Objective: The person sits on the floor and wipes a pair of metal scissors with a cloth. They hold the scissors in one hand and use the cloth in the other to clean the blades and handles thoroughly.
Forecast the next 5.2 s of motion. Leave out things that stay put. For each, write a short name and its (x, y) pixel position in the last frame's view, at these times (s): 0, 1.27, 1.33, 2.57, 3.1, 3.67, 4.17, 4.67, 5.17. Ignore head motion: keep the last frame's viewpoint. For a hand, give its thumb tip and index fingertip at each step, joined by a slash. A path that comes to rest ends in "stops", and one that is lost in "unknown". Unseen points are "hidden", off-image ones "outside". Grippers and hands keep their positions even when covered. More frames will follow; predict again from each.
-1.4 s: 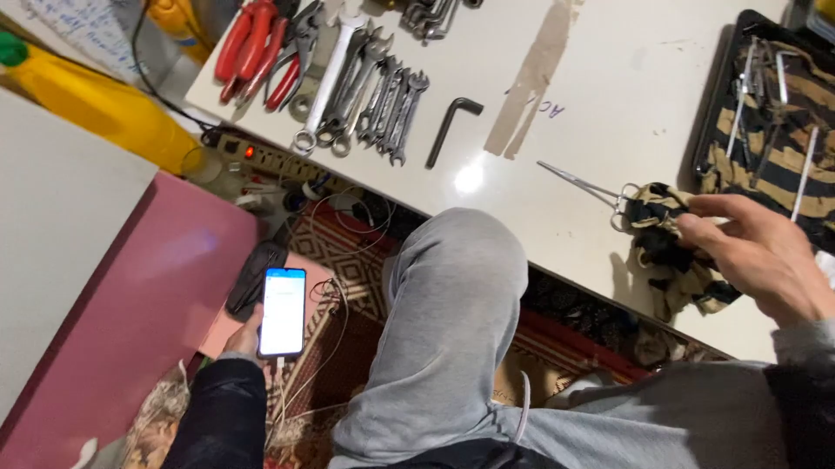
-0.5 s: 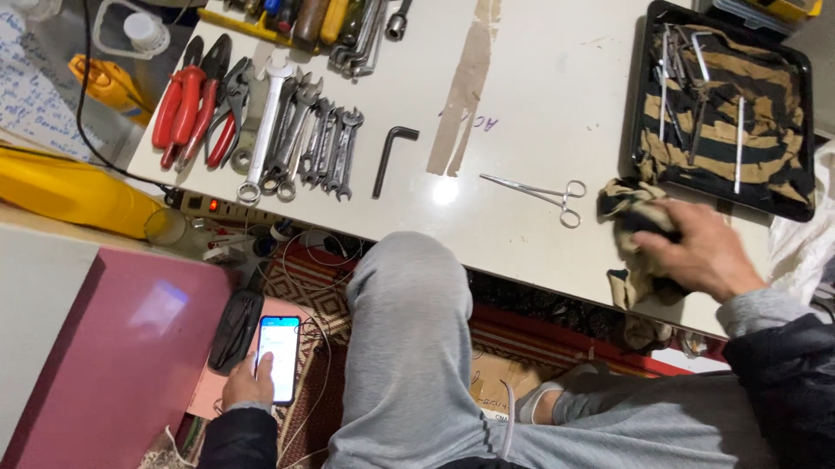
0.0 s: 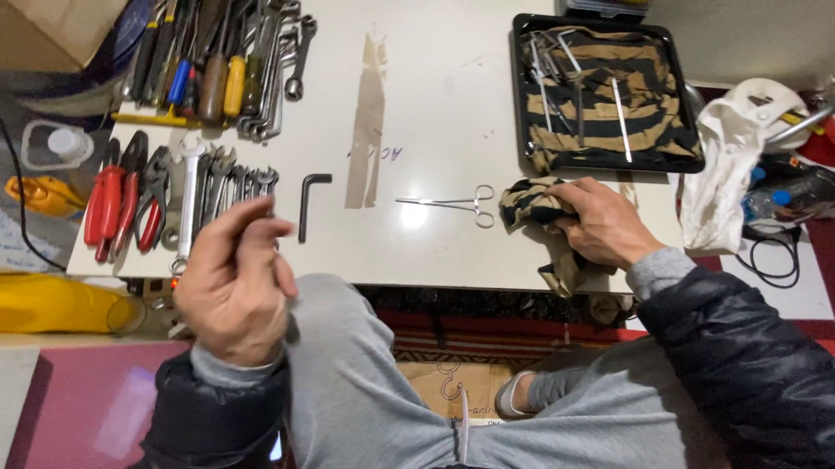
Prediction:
crumpled black and tan striped cloth: (548, 224) (624, 154) (604, 146) (565, 181) (584, 201) (584, 201) (584, 201) (561, 184) (630, 157)
slim metal scissors (forceps): (450, 203) (450, 203) (450, 203) (450, 203) (450, 203) (450, 203) (450, 203) (503, 164) (501, 164)
left hand: (264, 220)/(264, 202) (533, 116)/(584, 141) (559, 118)/(600, 149) (441, 7)/(472, 55) (403, 19)/(426, 45) (386, 27)/(398, 43) (384, 36)/(387, 52) (483, 174)/(482, 158) (471, 185)/(468, 175)
right hand: (559, 225)/(549, 190) (681, 115)/(675, 98) (613, 148)/(608, 123) (590, 159)/(587, 141) (693, 114)/(693, 118) (729, 128)/(739, 135) (731, 125)/(734, 137) (560, 204)/(559, 165) (665, 80)/(645, 88)

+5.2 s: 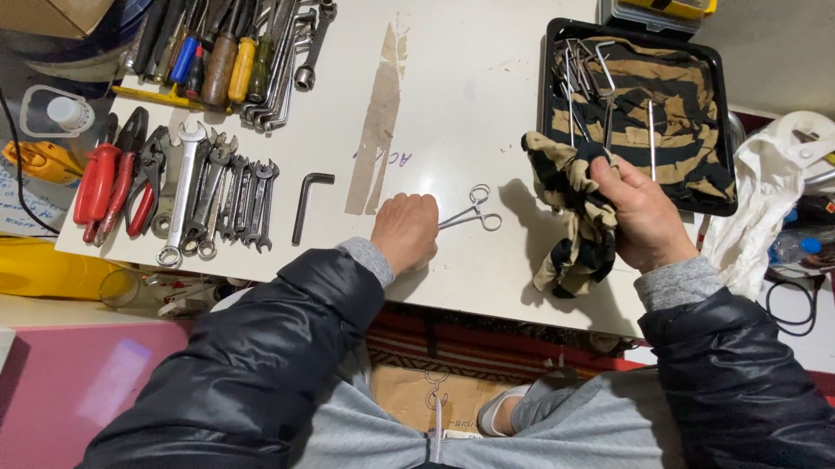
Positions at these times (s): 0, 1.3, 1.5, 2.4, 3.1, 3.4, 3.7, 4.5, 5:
crumpled black and tan striped cloth: (574, 208) (538, 215) (537, 252) (552, 214) (554, 242) (572, 194) (567, 205) (531, 205) (523, 198)
slim metal scissors (forceps): (453, 219) (510, 200) (506, 204) (514, 223) (512, 201) (535, 202) (523, 185) (540, 174) (542, 163)
left hand: (427, 236)/(423, 227) (501, 207)/(508, 201) (486, 208)/(495, 204) (513, 213)/(522, 238) (507, 204)/(497, 210) (522, 216)/(527, 215) (509, 189)/(494, 213) (514, 215)/(525, 224) (509, 199)/(520, 207)
right hand: (593, 151)/(578, 154) (550, 169)/(556, 164) (512, 229)/(522, 216) (573, 162)/(561, 166) (534, 215)/(535, 206) (582, 143)/(577, 144) (575, 152)/(569, 154) (538, 158)/(527, 161) (531, 164)/(527, 148)

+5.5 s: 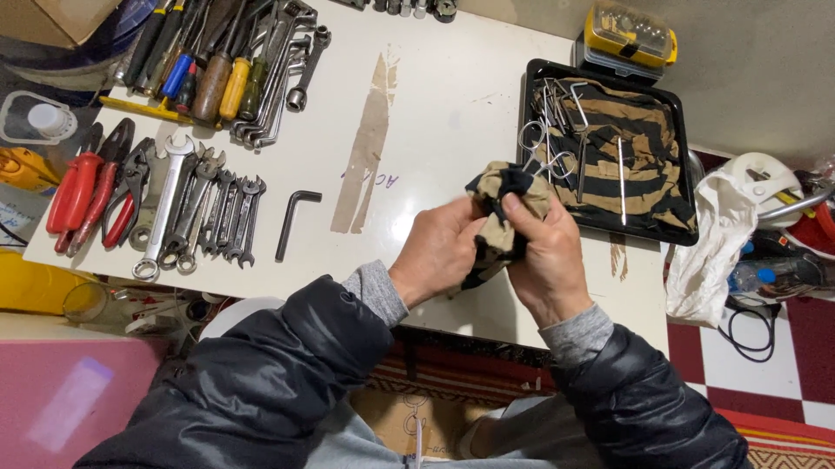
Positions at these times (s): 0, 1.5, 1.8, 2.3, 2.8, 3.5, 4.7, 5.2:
crumpled black and tan striped cloth: (500, 215) (504, 220) (557, 196) (544, 211) (554, 184) (542, 192) (541, 212) (548, 214)
slim metal scissors (forceps): (521, 185) (524, 181) (501, 174) (507, 208) (500, 197) (501, 230) (499, 226) (512, 227)
left hand: (488, 211)/(499, 214) (491, 222)/(491, 237) (480, 210)/(493, 221) (490, 225)/(504, 231) (479, 219)/(496, 211) (490, 229)/(497, 236) (486, 226)/(490, 228) (497, 250)/(513, 234)
right hand: (508, 190)/(507, 173) (511, 196)/(508, 182) (608, 166)/(593, 143) (534, 194)/(551, 166) (552, 173)/(558, 150) (516, 217)/(535, 172) (578, 183)/(557, 155) (563, 183)/(566, 178)

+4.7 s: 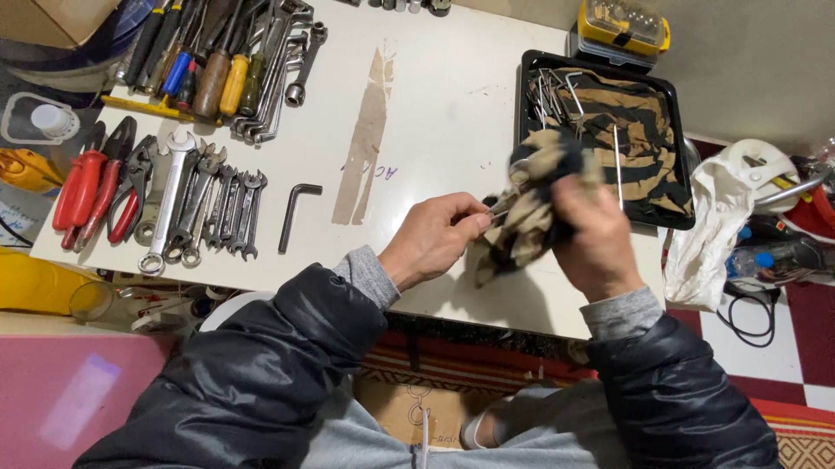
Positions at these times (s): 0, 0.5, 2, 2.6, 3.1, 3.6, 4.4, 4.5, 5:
crumpled black and tan striped cloth: (538, 198) (546, 202) (518, 210) (531, 197) (528, 198) (501, 228) (546, 187) (539, 184) (536, 200)
slim metal scissors (forceps): (497, 215) (510, 215) (498, 208) (499, 213) (499, 208) (506, 190) (496, 204) (500, 214) (506, 214)
left hand: (484, 215)/(489, 217) (496, 238)/(511, 222) (483, 227)/(493, 219) (484, 233)/(493, 225) (482, 225)/(492, 219) (488, 222)/(488, 216) (494, 217)/(502, 219) (498, 224)/(506, 226) (502, 229)/(510, 232)
right hand: (573, 168)/(552, 142) (559, 171)/(563, 166) (512, 188)/(524, 197) (523, 190)/(550, 168) (540, 183)/(538, 178) (492, 200)/(512, 192) (553, 168)/(574, 153) (529, 172)/(544, 144) (542, 164)/(546, 159)

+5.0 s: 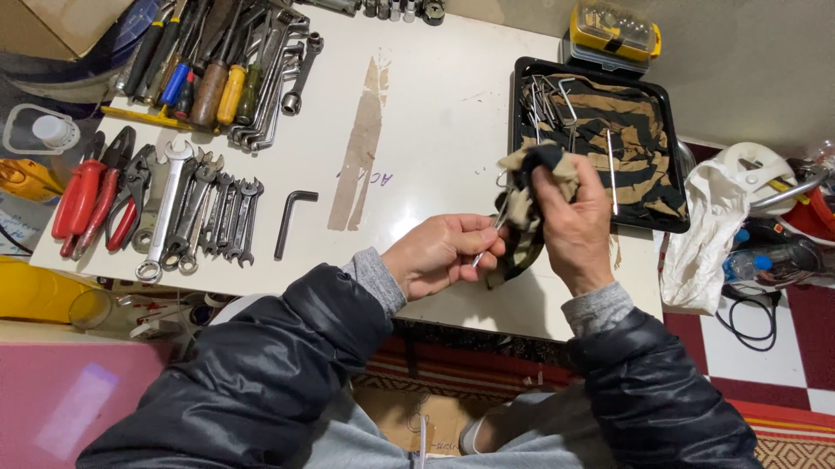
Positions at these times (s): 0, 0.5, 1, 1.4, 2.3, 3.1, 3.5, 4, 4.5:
crumpled black and tan striped cloth: (528, 202) (534, 224) (524, 221) (556, 199) (528, 252) (543, 241) (534, 253) (554, 230) (505, 244)
slim metal scissors (forceps): (500, 216) (509, 219) (495, 222) (484, 207) (479, 222) (499, 213) (495, 218) (508, 215) (522, 186)
left hand: (496, 231)/(504, 233) (500, 242)/(505, 238) (488, 229)/(487, 236) (474, 217)/(485, 223) (463, 225)/(470, 231) (481, 220)/(491, 228) (477, 226)/(486, 227) (477, 247)/(485, 250) (487, 227)/(496, 238)
right hand: (534, 167)/(537, 162) (549, 169)/(545, 190) (526, 202)/(539, 200) (617, 155)/(598, 144) (504, 247)/(507, 231) (538, 200)/(527, 194) (519, 214)/(519, 193) (585, 172)/(568, 180) (507, 198)/(505, 203)

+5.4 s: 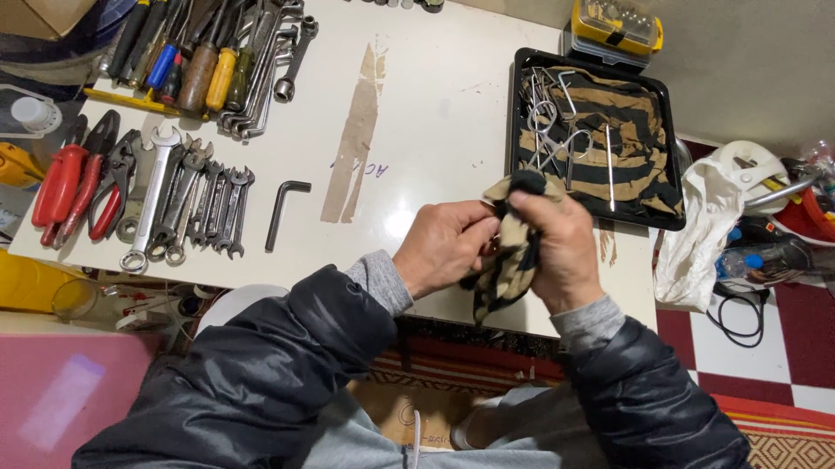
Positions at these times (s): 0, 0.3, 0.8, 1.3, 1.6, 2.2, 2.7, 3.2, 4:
crumpled black and tan striped cloth: (514, 238) (512, 235) (532, 231) (534, 232) (519, 235) (523, 225) (541, 237) (539, 244) (539, 235)
slim metal scissors (forceps): (530, 180) (535, 173) (533, 190) (534, 192) (524, 195) (495, 198) (509, 210) stops
left hand: (499, 224)/(508, 232) (499, 216)/(503, 206) (503, 238)/(504, 233) (509, 243)/(506, 236) (501, 224)/(503, 221) (475, 211)/(491, 206) (502, 230)/(502, 228) (492, 208)/(499, 204) (487, 211)/(496, 229)
right hand: (505, 196)/(514, 191) (514, 188)/(520, 182) (550, 184)/(550, 175) (552, 179)/(551, 175) (513, 194)/(518, 183) (521, 193)/(522, 179) (542, 188)/(534, 175) (522, 207)/(520, 196) (531, 221)/(531, 204)

